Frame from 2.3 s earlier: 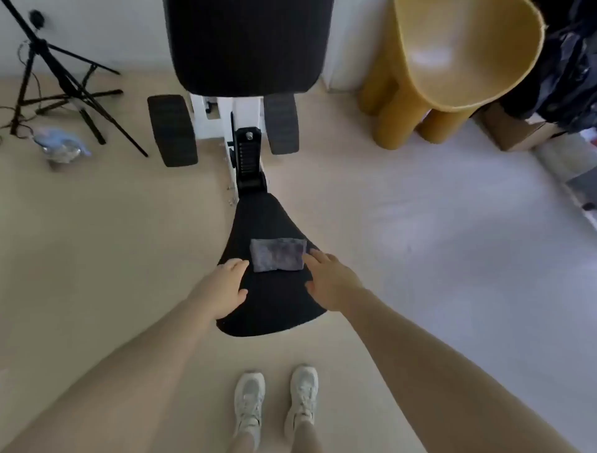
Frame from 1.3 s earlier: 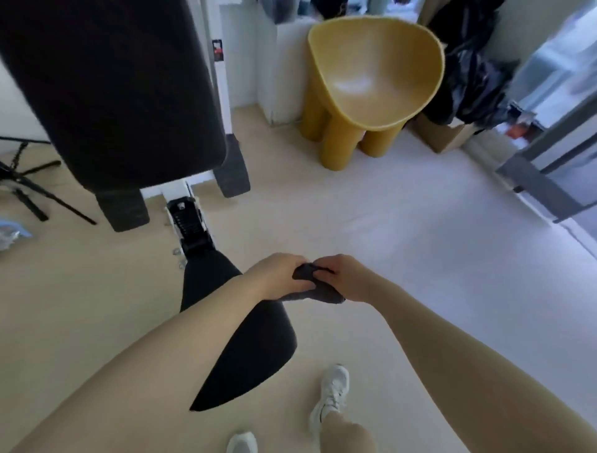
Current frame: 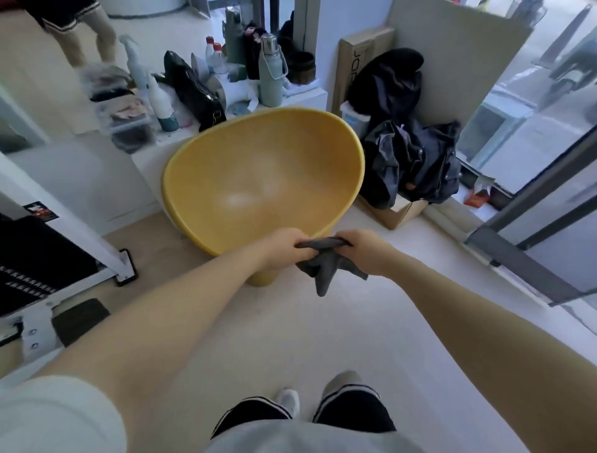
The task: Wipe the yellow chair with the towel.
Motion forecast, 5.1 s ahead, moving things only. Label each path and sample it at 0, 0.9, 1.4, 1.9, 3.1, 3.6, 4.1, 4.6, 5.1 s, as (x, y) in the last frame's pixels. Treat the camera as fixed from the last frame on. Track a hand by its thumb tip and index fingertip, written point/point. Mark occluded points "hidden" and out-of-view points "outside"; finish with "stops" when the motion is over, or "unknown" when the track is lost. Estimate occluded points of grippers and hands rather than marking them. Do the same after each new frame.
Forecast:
small gray towel: (326, 262) (258, 153) (202, 162) (191, 189) (200, 227) (191, 213) (213, 238) (212, 236) (205, 228)
left hand: (311, 250)/(303, 259) (247, 159)/(252, 156) (198, 162)/(203, 158) (179, 200)/(159, 197) (195, 232)/(176, 216) (197, 235)/(179, 229) (205, 237)/(186, 229) stops
right hand: (336, 244)/(333, 248) (262, 149)/(256, 143) (203, 172)/(194, 159) (184, 181)/(183, 179) (205, 235)/(194, 228) (197, 218)/(186, 207) (217, 244)/(205, 241) (214, 242)/(208, 244) (207, 232)/(202, 222)

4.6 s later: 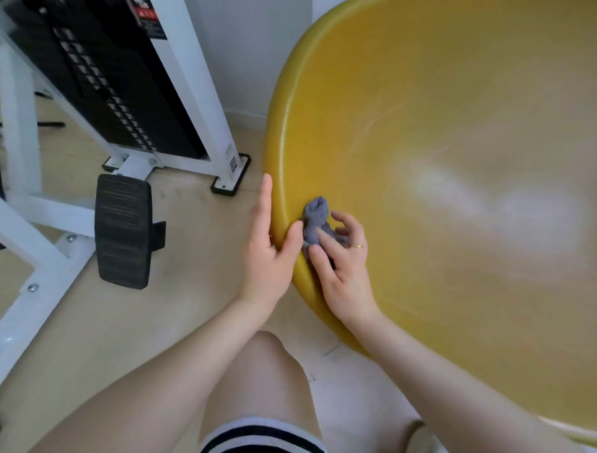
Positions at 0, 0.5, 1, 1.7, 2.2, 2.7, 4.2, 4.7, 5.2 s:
small gray towel: (320, 226) (323, 197) (329, 172) (341, 200) (349, 274) (357, 288) (392, 309) (394, 277) (406, 262)
left hand: (300, 221)/(268, 177) (299, 225)/(266, 176) (294, 221)/(263, 179) (297, 220)/(262, 181) (292, 222)/(254, 186) (317, 264)/(263, 228) (383, 313)/(349, 256) (382, 312)/(353, 265) (392, 331)/(361, 278)
right hand: (310, 243)/(301, 234) (320, 208)/(328, 179) (326, 190)/(325, 168) (340, 212)/(328, 188) (357, 288)/(332, 271) (372, 308)/(339, 288) (392, 329)/(370, 312) (397, 293)/(370, 276) (399, 269)/(385, 251)

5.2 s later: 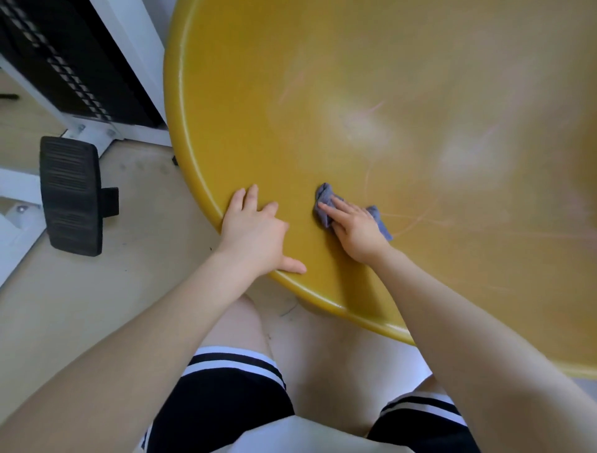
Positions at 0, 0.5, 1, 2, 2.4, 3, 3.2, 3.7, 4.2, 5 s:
small gray towel: (340, 210) (333, 238) (345, 274) (367, 229) (383, 240) (407, 204) (402, 249) (430, 196) (430, 224) (455, 207)
left hand: (310, 265)/(289, 221) (312, 264)/(289, 217) (315, 269)/(297, 215) (337, 280)/(323, 227) (340, 280)/(331, 219) (363, 286)/(351, 222) (364, 285)/(353, 220) (377, 281)/(360, 214) (377, 281)/(365, 216) (377, 280)/(368, 217)
right hand: (332, 216)/(321, 201) (330, 252)/(315, 241) (339, 290)/(318, 280) (362, 237)/(344, 221) (374, 249)/(355, 242) (389, 207)/(376, 195) (385, 257)/(368, 253) (416, 201)/(400, 185) (417, 235)/(399, 231) (427, 210)/(422, 197)

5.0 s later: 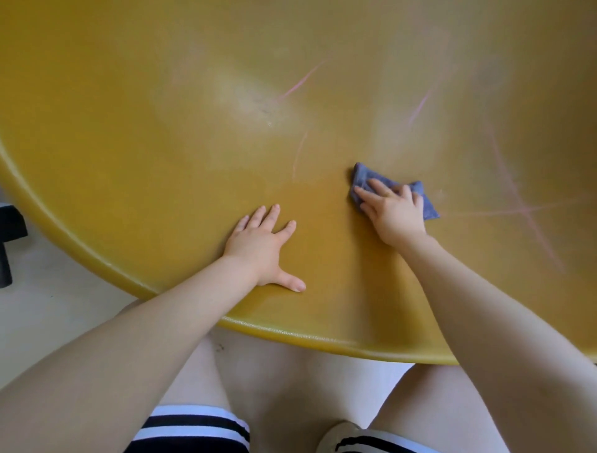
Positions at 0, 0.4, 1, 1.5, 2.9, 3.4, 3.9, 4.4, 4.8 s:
small gray towel: (388, 192) (353, 256) (358, 256) (409, 237) (402, 288) (465, 254) (454, 234) (431, 201) (404, 228)
left hand: (306, 286)/(296, 215) (307, 284)/(298, 213) (308, 284)/(300, 213) (308, 285)/(301, 212) (353, 292)/(337, 221) (367, 295)/(352, 221) (366, 295)/(342, 220) (365, 295)/(345, 216) (358, 251)/(349, 181)
right hand: (360, 199)/(355, 184) (334, 270)/(316, 260) (344, 259)/(321, 247) (391, 236)/(377, 217) (389, 296)/(362, 275) (448, 260)/(424, 237) (445, 244)/(414, 220) (423, 214)/(393, 189) (392, 244)/(363, 227)

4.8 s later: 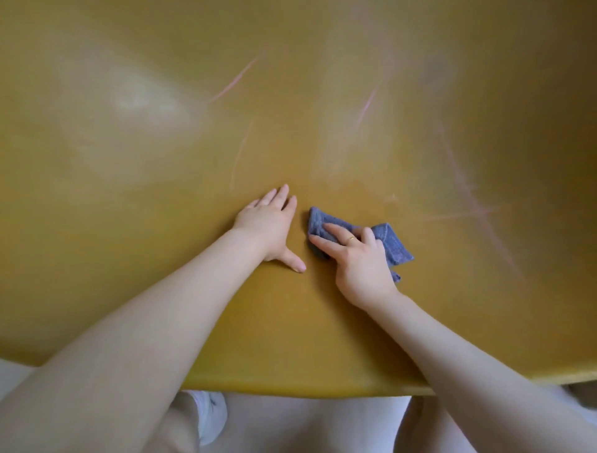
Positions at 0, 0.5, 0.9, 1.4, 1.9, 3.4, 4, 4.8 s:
small gray towel: (354, 239) (341, 223) (367, 177) (398, 190) (397, 241) (425, 202) (440, 220) (465, 224)
left hand: (305, 267)/(294, 189) (307, 267)/(293, 184) (307, 267)/(292, 184) (331, 264)/(323, 196) (331, 262)/(325, 193) (333, 261)/(328, 190) (333, 257)/(332, 204) (346, 308)/(351, 231)
right hand: (341, 258)/(311, 239) (320, 239)/(301, 212) (362, 184)/(332, 164) (389, 203)/(360, 183) (392, 255)/(359, 237) (409, 211)/(383, 192) (422, 231)/(393, 211) (445, 226)/(416, 205)

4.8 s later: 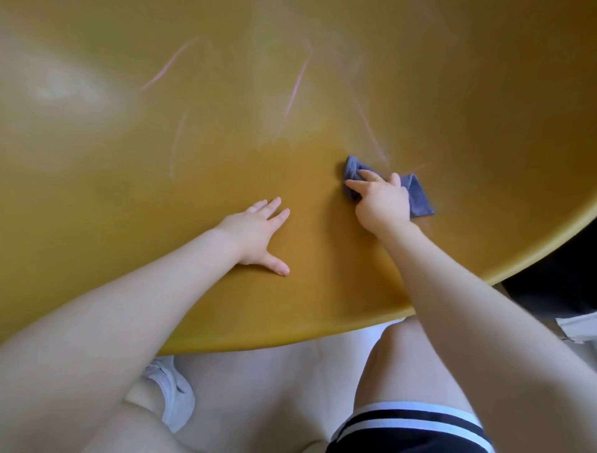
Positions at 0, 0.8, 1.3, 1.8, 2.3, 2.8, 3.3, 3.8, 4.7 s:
small gray towel: (384, 188) (365, 244) (346, 257) (387, 256) (456, 224) (478, 194) (416, 211) (392, 208) (392, 181)
left hand: (288, 272)/(290, 204) (284, 245)/(285, 204) (281, 231)/(288, 192) (311, 270)/(304, 204) (339, 241)/(324, 193) (343, 248)/(325, 193) (344, 248)/(324, 192) (343, 248)/(326, 190) (328, 235)/(319, 177)
right hand: (368, 191)/(344, 177) (336, 245)/(328, 224) (327, 268)/(301, 248) (358, 265)/(338, 244) (418, 227)/(404, 219) (455, 200)/(439, 180) (392, 214)/(372, 202) (359, 218)/(350, 197) (381, 194)/(359, 176)

